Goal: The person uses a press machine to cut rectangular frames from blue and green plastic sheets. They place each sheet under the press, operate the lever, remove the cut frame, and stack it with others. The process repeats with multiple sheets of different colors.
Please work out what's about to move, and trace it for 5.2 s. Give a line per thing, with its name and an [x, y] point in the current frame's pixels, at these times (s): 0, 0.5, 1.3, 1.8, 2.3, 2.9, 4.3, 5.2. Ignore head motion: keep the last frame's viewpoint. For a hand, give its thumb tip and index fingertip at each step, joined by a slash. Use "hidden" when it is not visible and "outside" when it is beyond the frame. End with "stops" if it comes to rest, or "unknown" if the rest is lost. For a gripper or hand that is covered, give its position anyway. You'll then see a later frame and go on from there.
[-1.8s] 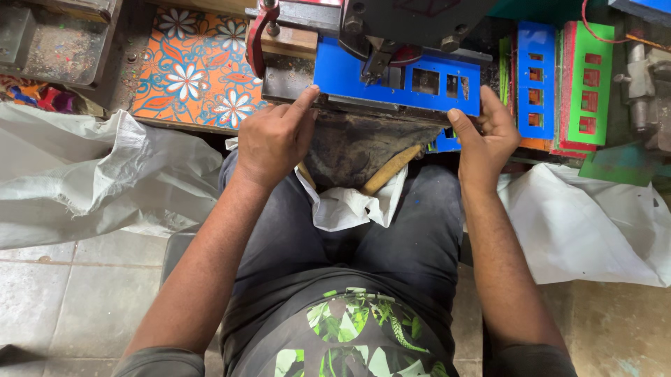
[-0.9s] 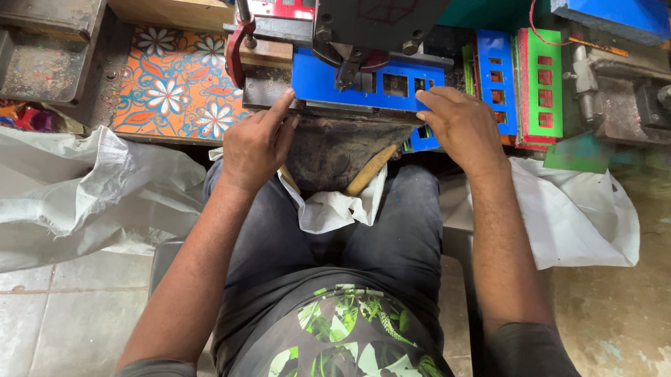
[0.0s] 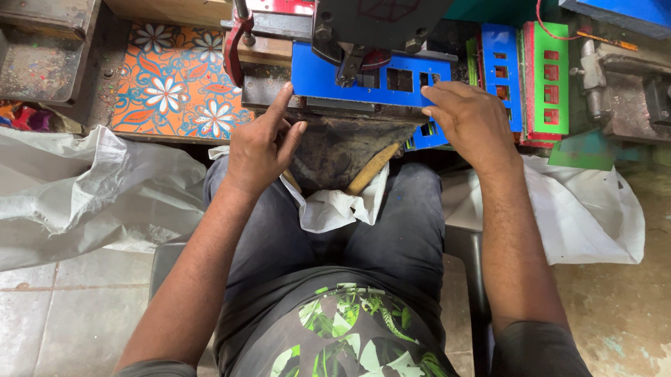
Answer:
blue plastic sheet with window cutouts: [371, 76] [373, 79] [360, 96] [483, 114] [498, 80] [489, 73] stops
blue plastic sheet with window cutouts: [428, 130] [428, 130] [428, 130] [428, 130] [428, 130] [425, 108] [414, 92] [412, 92]
right hand: [422, 110]/[425, 91] [422, 112]/[426, 92] [414, 126]/[414, 108] [490, 173]/[498, 165] [478, 115]/[491, 119] [417, 141]/[441, 115] [459, 116]/[480, 91] [455, 117]/[480, 92]

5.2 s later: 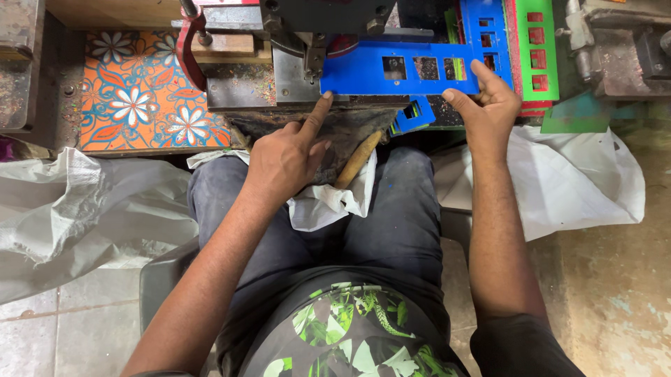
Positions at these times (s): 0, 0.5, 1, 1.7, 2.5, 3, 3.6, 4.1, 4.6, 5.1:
blue plastic sheet with window cutouts: [399, 69] [399, 69] [399, 68] [343, 61] [343, 57] [342, 55] [340, 57] [337, 56] [335, 56] [331, 56]
left hand: [328, 148]/[328, 94] [329, 146]/[329, 92] [328, 143]/[328, 91] [279, 130]/[268, 86] [272, 115]/[265, 79] [270, 114]/[263, 79] stops
right hand: [447, 91]/[473, 61] [448, 91]/[473, 60] [447, 90]/[472, 61] [395, 87]/[419, 57] [390, 84]/[415, 53] [388, 82]/[413, 53] [387, 83]/[412, 53] [387, 83]/[412, 53] [387, 82]/[411, 53] [382, 86]/[396, 59]

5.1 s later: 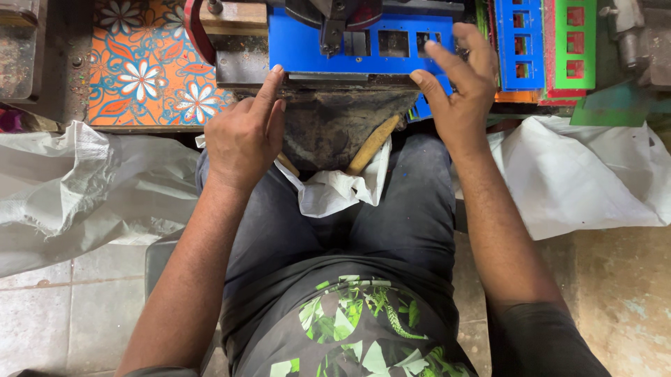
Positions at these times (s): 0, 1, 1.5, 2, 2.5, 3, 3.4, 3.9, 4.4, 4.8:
blue plastic sheet with window cutouts: [362, 44] [361, 42] [360, 42] [360, 41] [452, 80] [535, 33] [528, 17] [527, 18] [530, 14] [529, 23]
blue plastic sheet with window cutouts: [423, 107] [423, 107] [423, 107] [423, 107] [423, 107] [423, 107] [423, 107] [423, 107] [423, 107] [457, 64]
left hand: [281, 102]/[276, 65] [281, 106]/[276, 64] [281, 106]/[276, 64] [282, 106]/[276, 65] [255, 95]/[242, 57] [245, 98]/[236, 70] [241, 93]/[230, 66] [245, 95]/[236, 67] stops
right hand: [409, 77]/[428, 46] [423, 80]/[425, 53] [423, 80]/[426, 53] [423, 79]/[425, 53] [492, 131]/[503, 107] [515, 98]/[527, 104] [507, 61]/[521, 73] [488, 66]/[517, 50] [511, 57]/[520, 50] [429, 96]/[449, 80]

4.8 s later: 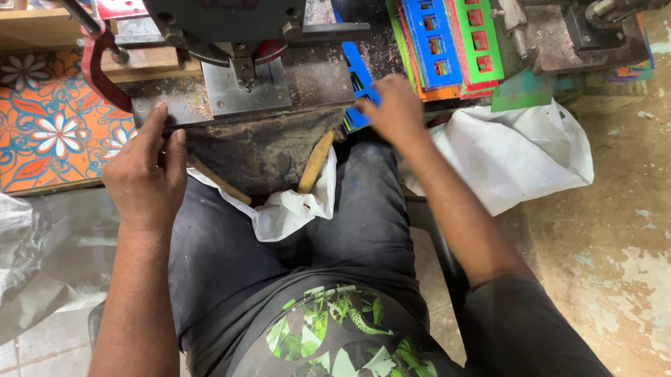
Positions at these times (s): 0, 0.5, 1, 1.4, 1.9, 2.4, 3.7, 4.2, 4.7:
blue plastic sheet with window cutouts: [359, 82] [369, 81] [382, 81] [448, 72] [372, 91] [333, 85] [243, 90] [196, 104] [215, 98]
left hand: [177, 132]/[162, 109] [176, 134]/[161, 109] [178, 135]/[165, 112] [199, 136]/[183, 108] [273, 147]/[260, 104] [287, 140]/[280, 95] [217, 136]/[206, 97] [227, 117]/[219, 86] [224, 123]/[215, 88]
right hand: [357, 106]/[372, 90] [361, 105]/[372, 97] [413, 105]/[412, 103] [530, 80]/[524, 77] [460, 84]/[455, 76] [414, 87]/[419, 60] [345, 85]/[358, 55] unknown

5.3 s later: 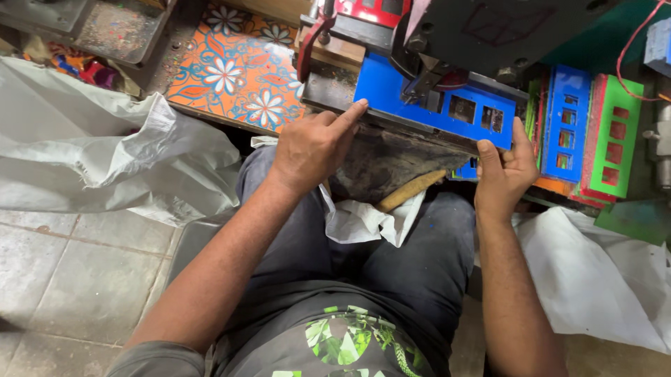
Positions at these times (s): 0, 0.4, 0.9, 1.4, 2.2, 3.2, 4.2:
blue plastic sheet with window cutouts: [435, 102] [436, 103] [438, 104] [438, 106] [445, 103] [440, 108] [586, 127]
left hand: [354, 128]/[365, 102] [353, 128]/[365, 101] [353, 129]/[366, 102] [353, 131]/[368, 102] [354, 131]/[368, 100] [318, 106]/[308, 108] [324, 113]/[317, 95]
right hand: [481, 141]/[513, 116] [482, 141]/[513, 118] [482, 143]/[513, 119] [480, 144]/[511, 120] [479, 147]/[495, 124] [482, 148]/[489, 127] [553, 152]/[568, 165]

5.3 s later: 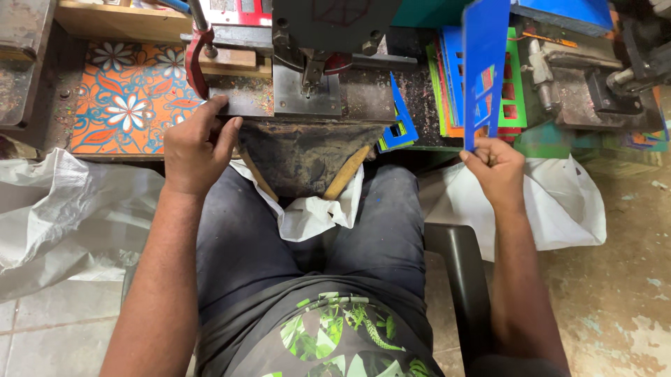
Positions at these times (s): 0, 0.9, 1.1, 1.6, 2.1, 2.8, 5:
blue plastic sheet with window cutouts: [484, 71] [388, 88] [384, 88] [382, 88] [379, 87] [375, 87] [350, 86]
left hand: [239, 120]/[225, 101] [286, 147]/[280, 109] [302, 159]/[299, 115] [316, 158]/[315, 106] [312, 154]/[314, 104] [311, 153]/[314, 103] unknown
right hand: [462, 153]/[467, 144] [440, 117]/[444, 101] [433, 118]/[440, 98] [431, 113]/[453, 85] [432, 111]/[454, 85] [432, 112]/[453, 84] [379, 105]/[376, 94]

